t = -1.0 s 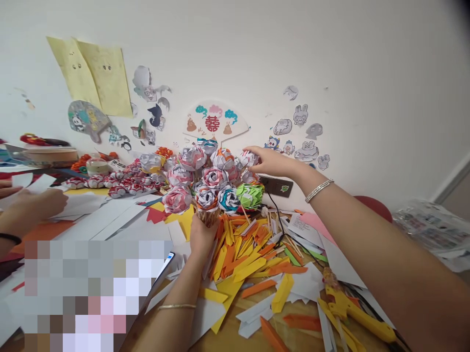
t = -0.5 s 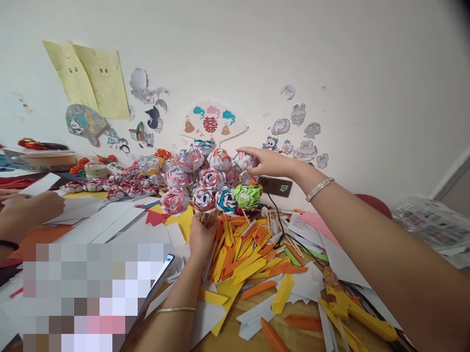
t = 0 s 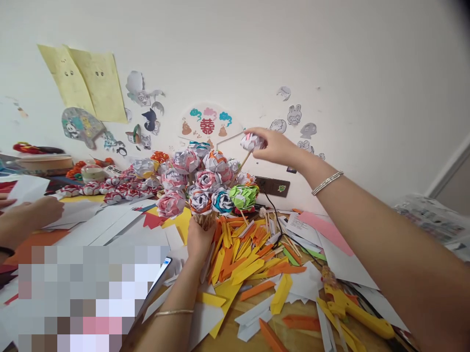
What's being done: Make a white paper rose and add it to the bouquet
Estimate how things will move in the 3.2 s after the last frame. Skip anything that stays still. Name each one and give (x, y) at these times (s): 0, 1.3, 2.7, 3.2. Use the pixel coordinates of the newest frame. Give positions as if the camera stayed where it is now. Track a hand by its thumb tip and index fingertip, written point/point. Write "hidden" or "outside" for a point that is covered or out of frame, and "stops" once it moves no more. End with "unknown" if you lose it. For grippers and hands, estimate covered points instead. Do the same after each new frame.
white paper rose on a stick: (251, 142) (244, 164) (245, 151) (237, 168)
right hand: (256, 155)/(243, 135) (247, 175)/(236, 156) (239, 164)/(238, 144) (239, 174)/(240, 160)

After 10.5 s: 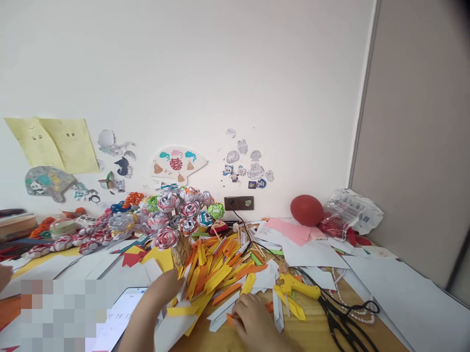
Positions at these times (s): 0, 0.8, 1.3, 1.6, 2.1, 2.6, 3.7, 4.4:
folded orange paper strip: hidden (241, 316) (243, 315) (246, 283) (247, 278) (246, 278) (245, 276) (231, 265)
left hand: (181, 278)/(179, 283) (233, 265)/(236, 268) (236, 266)/(238, 273) (239, 266)/(241, 271) (247, 274)/(245, 287) (249, 269)/(245, 278) (244, 266)/(243, 281) (239, 263)/(232, 279)
right hand: (236, 317)/(234, 321) (241, 311)/(244, 309) (241, 320)/(242, 311) (248, 286)/(248, 290) (256, 283)/(249, 285) (251, 287)/(243, 276) (249, 275)/(247, 286) (245, 307)/(245, 296)

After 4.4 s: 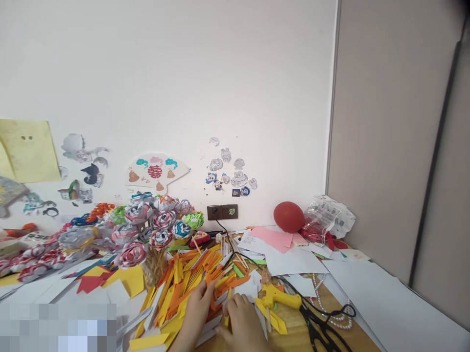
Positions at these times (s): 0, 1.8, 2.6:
folded orange paper strip: (209, 281) hidden (229, 293)
folded yellow paper strip: (228, 308) (221, 286) (224, 281)
right hand: (223, 329)/(224, 315) (236, 292)/(236, 298) (236, 297)/(232, 308)

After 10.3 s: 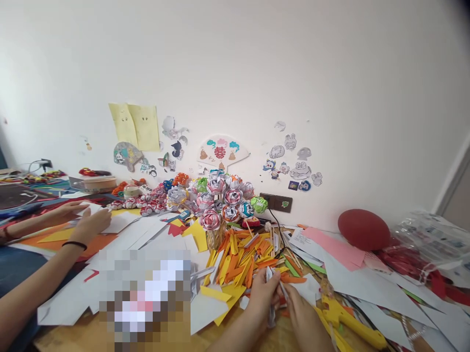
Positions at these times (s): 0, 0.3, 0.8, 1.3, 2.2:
folded white paper strip: (284, 291) (283, 294) (294, 268) (295, 267) (297, 263)
right hand: (291, 303)/(280, 285) (286, 299)/(278, 296) (303, 272)/(295, 272) (251, 240)/(248, 242) (290, 263)/(288, 257)

